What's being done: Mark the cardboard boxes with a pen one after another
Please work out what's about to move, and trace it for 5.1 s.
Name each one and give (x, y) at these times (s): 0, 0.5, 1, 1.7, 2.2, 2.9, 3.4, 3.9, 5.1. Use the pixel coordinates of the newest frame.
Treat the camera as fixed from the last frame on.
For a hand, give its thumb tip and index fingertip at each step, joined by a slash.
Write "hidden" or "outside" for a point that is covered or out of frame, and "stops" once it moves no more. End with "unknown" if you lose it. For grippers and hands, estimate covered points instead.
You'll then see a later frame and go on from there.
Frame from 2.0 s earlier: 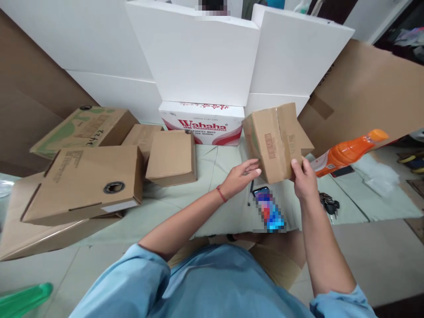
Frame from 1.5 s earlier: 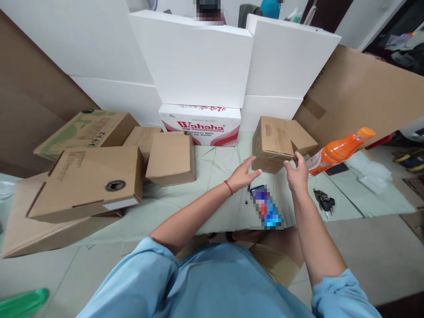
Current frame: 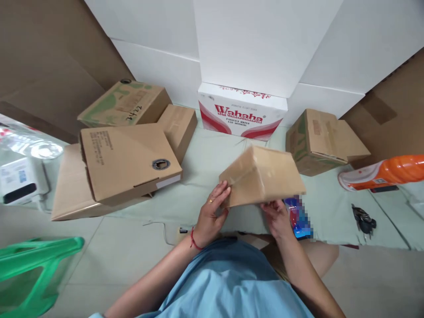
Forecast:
plain cardboard box with corner sticker: (262, 176) (255, 187) (257, 195) (247, 193) (239, 190) (246, 197) (242, 192) hidden (235, 175)
pen with black tip: (279, 192) (279, 192) (279, 192) (279, 192) (279, 192) (279, 192) (279, 192) (279, 192) (318, 203)
left hand: (227, 206)/(230, 187) (234, 223)/(241, 203) (225, 227)/(230, 218) (219, 215)/(208, 199) (210, 204)/(199, 194) (192, 205)/(202, 194) (212, 214)/(200, 193) unknown
right hand: (261, 203)/(264, 194) (256, 214)/(253, 216) (297, 191)/(294, 184) (275, 209)/(275, 203) unknown

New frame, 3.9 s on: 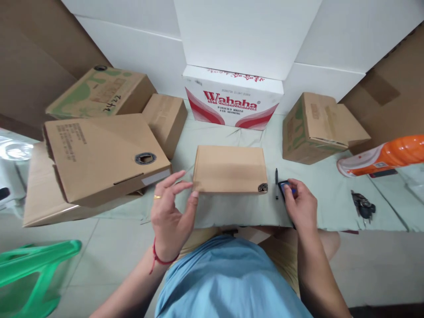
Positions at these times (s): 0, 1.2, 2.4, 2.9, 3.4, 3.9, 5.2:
pen with black tip: (276, 184) (318, 190) (293, 185) (287, 194) (291, 190) (259, 204) hidden
black smartphone: (288, 194) (288, 194) (288, 194) (288, 194) (288, 194) (288, 194) (226, 221)
right hand: (284, 185)/(285, 181) (311, 188)/(306, 191) (281, 182)/(276, 187) (274, 190)/(270, 193) (283, 187)/(280, 189) (271, 202)/(266, 191) (254, 214)/(277, 202)

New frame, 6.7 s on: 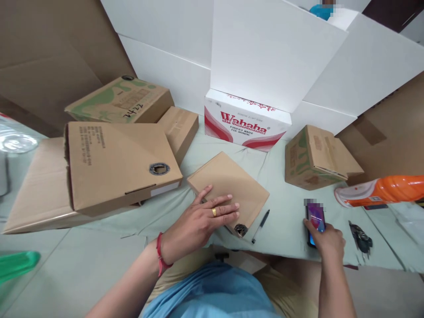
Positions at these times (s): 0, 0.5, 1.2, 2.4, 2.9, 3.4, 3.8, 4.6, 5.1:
plain cardboard box with corner sticker: (229, 193) (228, 192) (312, 221) (335, 218) stops
flat cardboard box with round sticker and printed text: (121, 165) (121, 165) (121, 165) (121, 165) (203, 184) (266, 220) (244, 207) (226, 205) (236, 223)
black smartphone: (316, 222) (338, 212) (338, 212) hidden hidden hidden hidden hidden hidden
left hand: (213, 218)/(241, 216) (206, 216)/(210, 209) (304, 295)/(302, 243) (43, 210)/(5, 189) (189, 234)/(189, 210) (264, 266)/(277, 258) (224, 244)/(212, 212) (199, 224)/(202, 211) (198, 224)/(208, 223)

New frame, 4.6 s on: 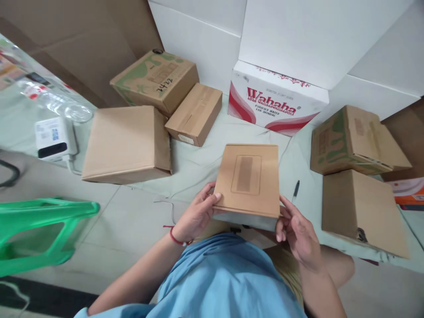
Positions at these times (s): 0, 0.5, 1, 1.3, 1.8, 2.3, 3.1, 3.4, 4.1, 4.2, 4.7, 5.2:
flat cardboard box with round sticker and printed text: (248, 180) (258, 197) (275, 212) (260, 226) (255, 195) (269, 205) (269, 199) stops
pen with black tip: (295, 193) (295, 193) (295, 193) (295, 193) (295, 193) (303, 191) (283, 188) (278, 187) (278, 187) (279, 187) (286, 189) (278, 190)
left hand: (224, 194)/(224, 184) (221, 194)/(229, 196) (237, 224)/(238, 202) (240, 205)/(237, 183) (241, 198)/(232, 182) (250, 213)/(256, 209) (262, 210)/(271, 206) (261, 210)/(272, 205) (261, 210)/(272, 205) (261, 209)/(272, 206) (261, 209)/(270, 207) (260, 211)/(273, 205)
right hand: (289, 214)/(277, 195) (279, 249)/(277, 219) (299, 251)/(292, 225) (296, 233)/(294, 210) (299, 199)/(299, 194) (304, 187)/(301, 180) (268, 180)/(267, 180) (265, 179)/(263, 179) (266, 179)/(263, 179) (267, 179)/(265, 179) (275, 183)/(272, 185) (264, 182)/(262, 183)

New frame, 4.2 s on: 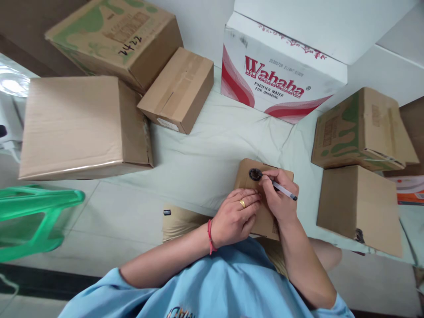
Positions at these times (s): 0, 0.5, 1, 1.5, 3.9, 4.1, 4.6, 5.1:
pen with black tip: (278, 186) (286, 189) (276, 190) (313, 192) (299, 184) stops
black smartphone: hidden hidden hidden hidden hidden outside (270, 205) (283, 207)
right hand: (265, 176)/(262, 176) (273, 181)/(270, 183) (261, 180)/(259, 181) (300, 178)/(298, 172) unknown

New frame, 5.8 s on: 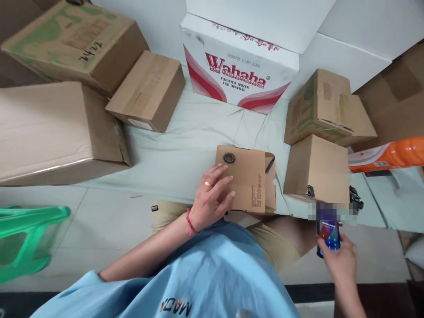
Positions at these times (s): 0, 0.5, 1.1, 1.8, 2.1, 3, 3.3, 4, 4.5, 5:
flat cardboard box with round sticker and printed text: (244, 178) (244, 178) (212, 161) (191, 163) (198, 161) (203, 162) (199, 160) (205, 175) stops
pen with black tip: (270, 166) (270, 166) (257, 167) (241, 169) (252, 166) stops
black smartphone: (329, 229) (330, 212) stops
left hand: (231, 191)/(234, 180) (207, 186)/(207, 179) (196, 188)/(186, 163) (168, 200)/(142, 178) (161, 179)/(151, 172) (175, 175)/(165, 169) (177, 176)/(168, 171) (181, 182)/(176, 169) (244, 175)/(248, 159) (238, 167)/(238, 155)
right hand: (317, 235)/(333, 234) (334, 207)/(344, 203) (236, 196)/(237, 186) (243, 162)/(245, 165) (259, 166)/(252, 160) (236, 192)/(237, 197) (228, 194)/(226, 172) (240, 159)/(239, 152) (250, 166)/(246, 156) (251, 168)/(246, 159)

